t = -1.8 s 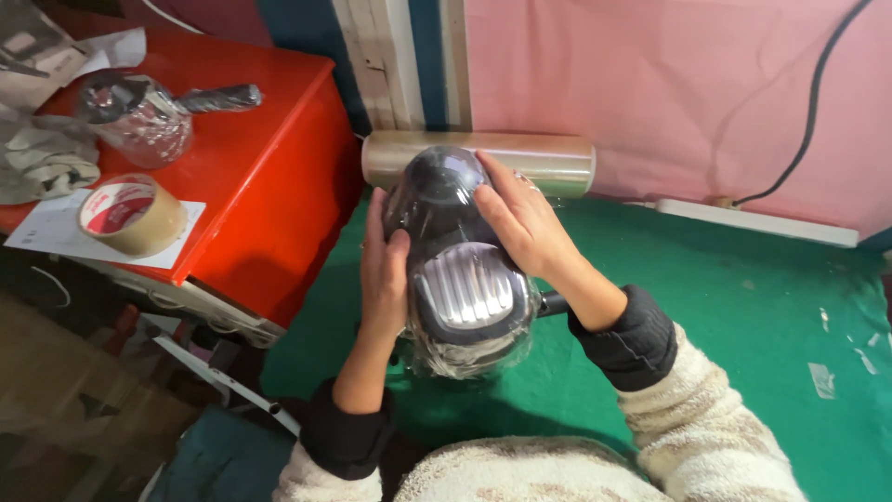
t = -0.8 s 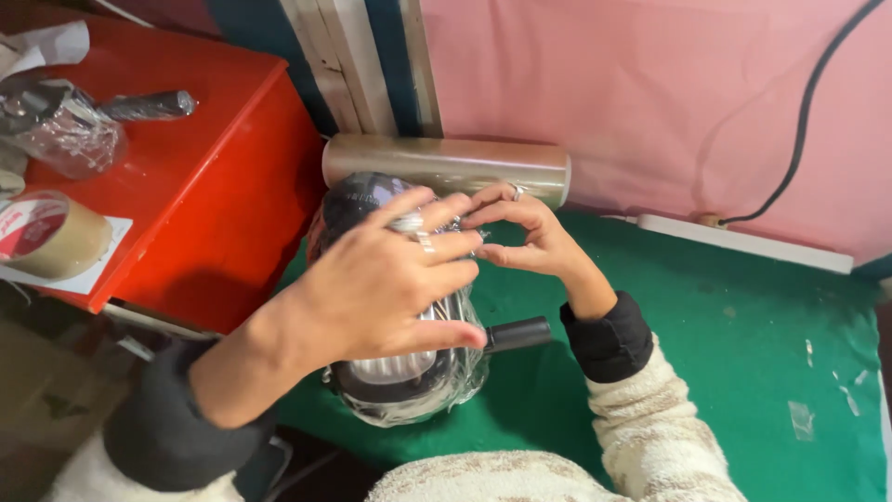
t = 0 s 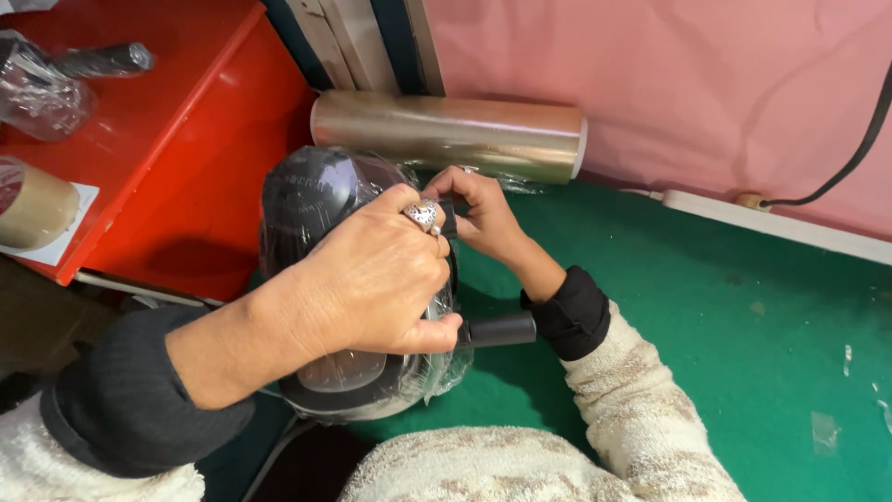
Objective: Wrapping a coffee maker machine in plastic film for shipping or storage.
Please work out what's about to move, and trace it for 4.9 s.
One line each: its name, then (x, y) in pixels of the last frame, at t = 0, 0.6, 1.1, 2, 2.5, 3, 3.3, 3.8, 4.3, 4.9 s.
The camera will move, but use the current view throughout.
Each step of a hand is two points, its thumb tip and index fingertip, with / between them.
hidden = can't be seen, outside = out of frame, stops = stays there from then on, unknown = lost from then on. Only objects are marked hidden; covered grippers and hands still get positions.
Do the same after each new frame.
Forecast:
black and silver coffee maker wrapped in plastic film: (355, 283) (364, 271) (365, 256) (358, 260) (356, 258) (356, 256) (357, 256) (340, 274) stops
left hand: (448, 328)/(403, 280) (448, 266)/(424, 261) (426, 237)/(427, 201) (424, 233)/(426, 199) (428, 232)/(430, 208) (429, 232)/(430, 205) (426, 234)/(428, 203) (479, 224)/(481, 184) (152, 204)/(153, 121) (296, 152)/(349, 133)
right hand: (425, 218)/(430, 199) (472, 265)/(465, 257) (453, 247)/(459, 243) (470, 247)/(459, 242) (445, 229)/(439, 213) (466, 229)/(465, 222) (485, 244)/(476, 240) (477, 255)/(468, 246) (467, 169)/(423, 172) (486, 301)/(521, 237)

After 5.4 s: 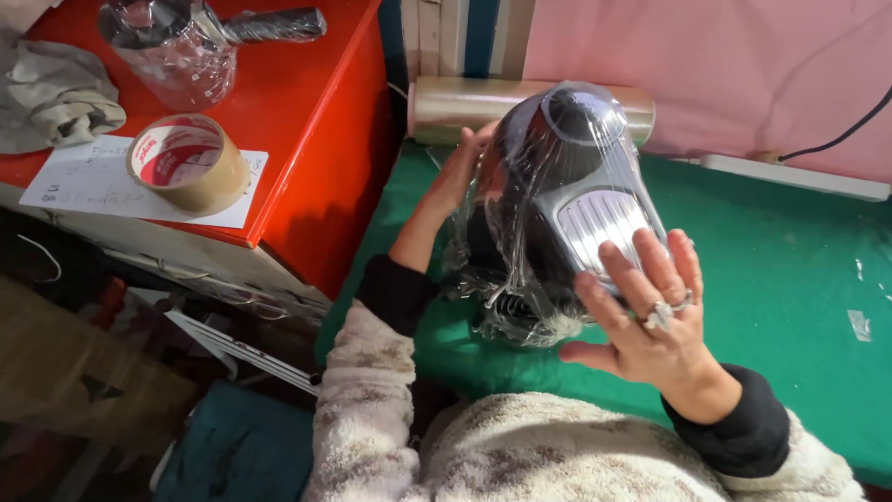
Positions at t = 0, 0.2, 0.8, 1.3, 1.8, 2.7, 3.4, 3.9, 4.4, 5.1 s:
black and silver coffee maker wrapped in plastic film: (560, 212) (556, 216) (584, 212) (587, 206) (583, 207) (591, 198) (595, 198) (587, 196) (606, 201) (604, 200)
left hand: (464, 132)/(509, 123) (462, 142)/(503, 129) (485, 227)/(470, 178) (509, 293)/(483, 271) (509, 297)/(507, 291) (509, 266)/(499, 268) (544, 283)/(506, 264) (510, 277)/(507, 281) (547, 297)/(537, 300) (550, 291)/(541, 294)
right hand: (557, 354)/(584, 273) (537, 335)/(553, 276) (639, 309)/(648, 267) (572, 334)/(566, 322) (548, 321)/(530, 316) (530, 242)/(521, 229) (566, 282)/(559, 274) (623, 281)/(576, 261) (617, 292)/(585, 270) (586, 301)/(572, 266)

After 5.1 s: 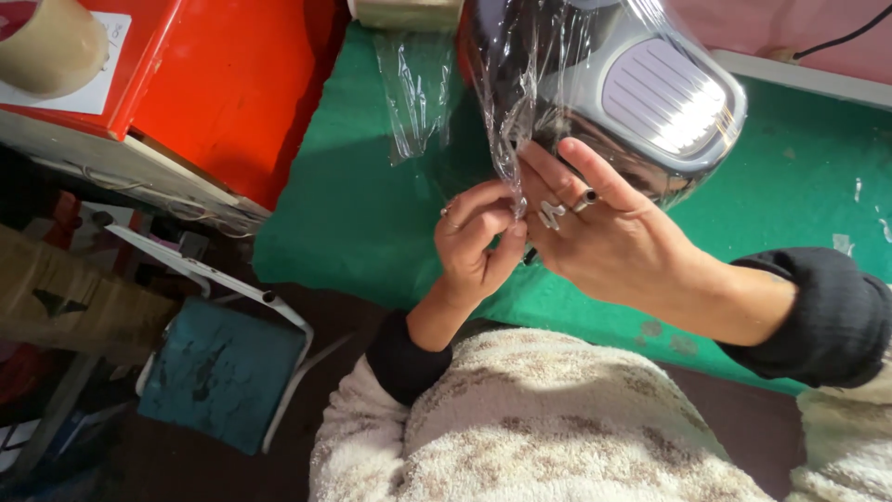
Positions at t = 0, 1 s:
left hand: (523, 218)/(512, 222) (548, 210)/(544, 204)
right hand: (563, 227)/(548, 187) (600, 164)/(582, 165)

